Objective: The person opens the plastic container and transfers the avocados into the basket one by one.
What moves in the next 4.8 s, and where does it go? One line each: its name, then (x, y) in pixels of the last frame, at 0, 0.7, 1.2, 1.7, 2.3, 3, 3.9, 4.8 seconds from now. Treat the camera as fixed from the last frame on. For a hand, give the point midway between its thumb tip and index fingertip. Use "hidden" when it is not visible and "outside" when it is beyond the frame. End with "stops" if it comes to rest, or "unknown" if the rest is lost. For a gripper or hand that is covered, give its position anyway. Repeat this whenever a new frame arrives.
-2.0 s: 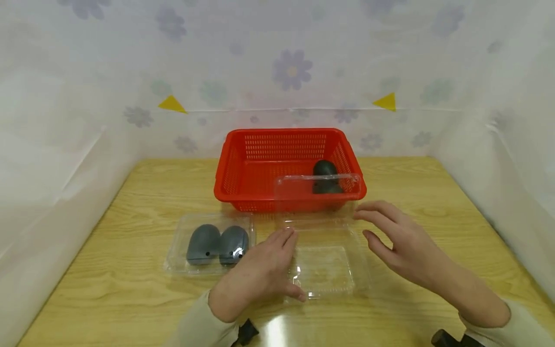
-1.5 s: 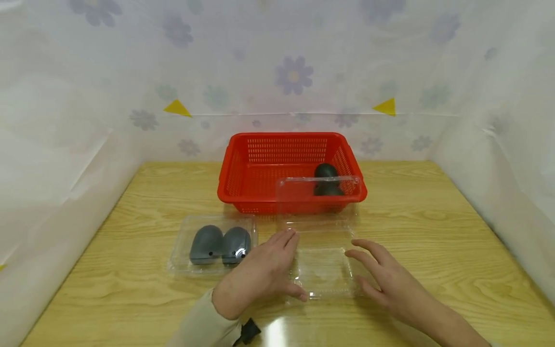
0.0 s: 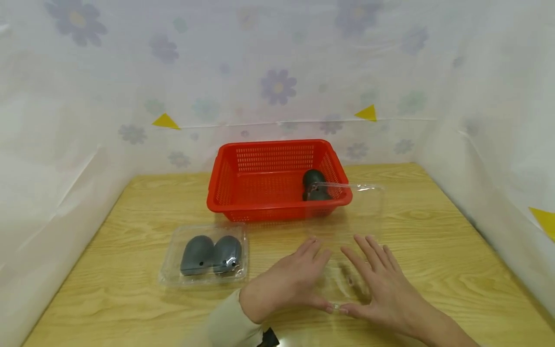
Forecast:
clear plastic clamshell container: (345, 252) (377, 250) (394, 250) stops
clear plastic clamshell container: (206, 254) (206, 254) (206, 254) (206, 254) (206, 254) (207, 255) (222, 253) (251, 255)
dark green avocado: (226, 254) (226, 254) (226, 254) (226, 254) (226, 254) (226, 255) (240, 254) (268, 256)
dark green avocado: (197, 254) (197, 254) (197, 254) (197, 254) (197, 254) (196, 256) (212, 254) (242, 255)
left hand: (334, 281) (332, 273) (296, 257) (238, 245) (203, 249) (202, 258) (217, 258) (247, 262)
right hand: (344, 275) (375, 268) (393, 258) (377, 249) (308, 253) (242, 267) (255, 261) (284, 267)

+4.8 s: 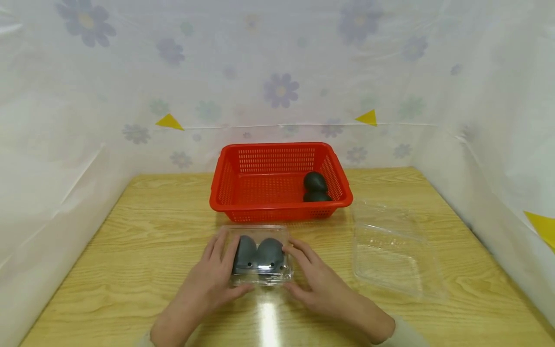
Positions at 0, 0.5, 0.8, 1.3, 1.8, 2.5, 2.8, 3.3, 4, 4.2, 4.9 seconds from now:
clear plastic clamshell container: (252, 254) (265, 255) (269, 254) stops
dark green avocado: (270, 255) (282, 256) (294, 254) stops
dark green avocado: (245, 254) (259, 253) (270, 251) stops
left hand: (248, 261) (261, 262) (265, 262) (281, 274) (302, 281) (308, 275) (310, 275) (309, 277) (312, 274) (314, 265) (311, 269)
right hand: (285, 266) (298, 267) (303, 267) (302, 267) (305, 267) (306, 266) (314, 267) (311, 276) stops

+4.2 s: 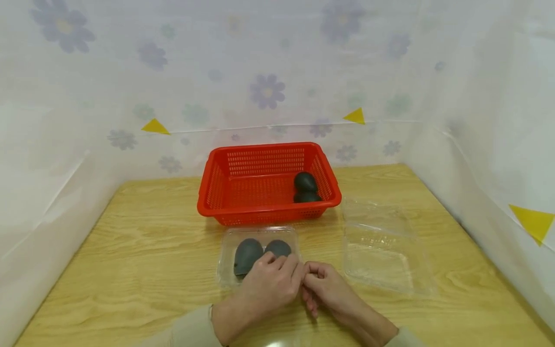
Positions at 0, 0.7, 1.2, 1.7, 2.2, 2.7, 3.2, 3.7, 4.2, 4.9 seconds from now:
dark green avocado: (277, 254) (277, 254) (277, 254) (277, 254) (277, 254) (277, 254) (277, 254) (277, 254) (275, 264) (267, 265)
left hand: (303, 267) (300, 270) (275, 262) (280, 262) (281, 260) (274, 233) (247, 229) (250, 255) (250, 264) (252, 263)
right hand: (303, 281) (301, 280) (300, 280) (298, 276) (297, 252) (297, 253) (299, 254) (299, 256) (288, 262) (275, 268)

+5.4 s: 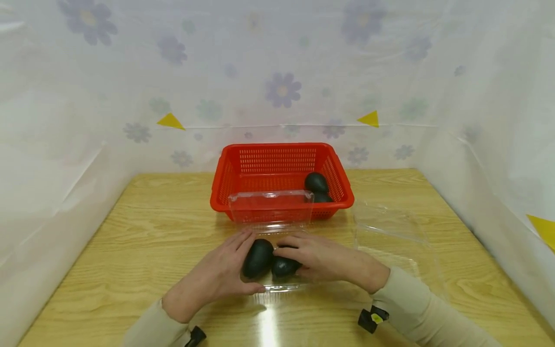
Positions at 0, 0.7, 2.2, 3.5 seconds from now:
dark green avocado: (286, 262) (293, 256) (318, 204) (312, 167)
right hand: (287, 263) (292, 256) (319, 205) (313, 167)

